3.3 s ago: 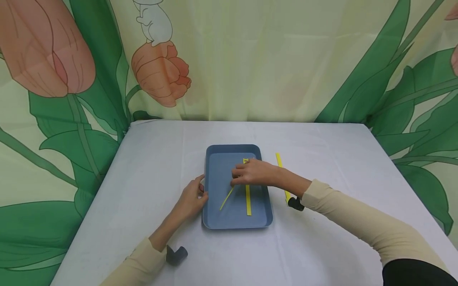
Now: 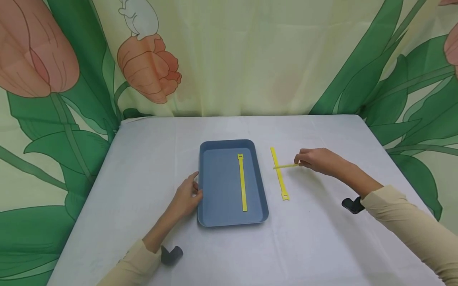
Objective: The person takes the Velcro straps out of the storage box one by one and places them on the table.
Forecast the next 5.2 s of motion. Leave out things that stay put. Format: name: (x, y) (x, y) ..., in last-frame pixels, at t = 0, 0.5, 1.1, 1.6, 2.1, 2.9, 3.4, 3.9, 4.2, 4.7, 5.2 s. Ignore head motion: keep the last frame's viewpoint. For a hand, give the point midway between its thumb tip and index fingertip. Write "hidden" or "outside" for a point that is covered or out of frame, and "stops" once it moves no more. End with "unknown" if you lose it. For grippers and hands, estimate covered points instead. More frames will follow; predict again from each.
yellow Velcro strap: (298, 165) (295, 163) (293, 164) (292, 161) (291, 164) (292, 170) (293, 170) (292, 171) (286, 168) stops
right hand: (302, 167) (298, 165) (296, 163) (296, 158) (296, 162) (295, 167) (297, 168) (297, 167) (300, 165) (290, 145) (264, 151)

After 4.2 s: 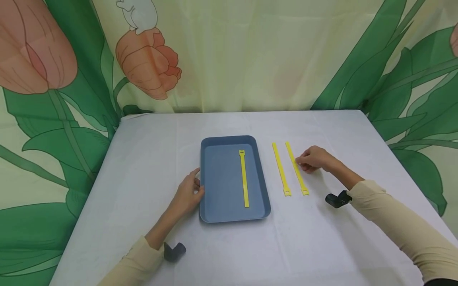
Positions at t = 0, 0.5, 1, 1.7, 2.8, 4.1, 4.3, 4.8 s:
yellow Velcro strap: (244, 178) (244, 178) (244, 178) (244, 178) (243, 178) (236, 174) stops
right hand: (302, 161) (292, 142) (266, 148) (248, 167) (244, 179) (234, 176) stops

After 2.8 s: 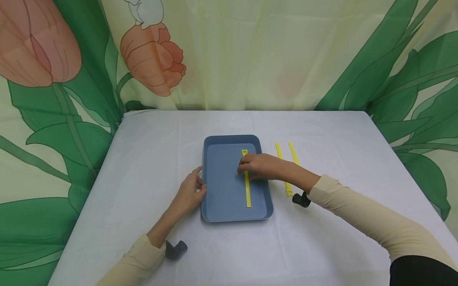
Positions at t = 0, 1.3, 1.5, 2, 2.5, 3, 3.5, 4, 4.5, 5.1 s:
yellow Velcro strap: (247, 177) (239, 173) (239, 172) (237, 170) (236, 172) (238, 173) (238, 164) (236, 155) (239, 135) (262, 132)
right hand: (248, 178) (237, 175) (236, 174) (235, 174) (236, 176) (238, 173) (239, 168) (237, 158) (241, 136) (263, 128)

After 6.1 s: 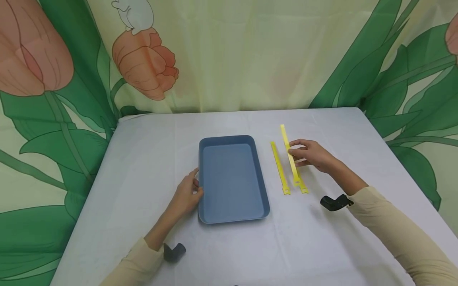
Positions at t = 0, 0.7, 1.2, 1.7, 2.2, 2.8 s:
yellow Velcro strap: (291, 154) (306, 162) (309, 164) stops
right hand: (291, 148) (307, 156) (312, 160) stops

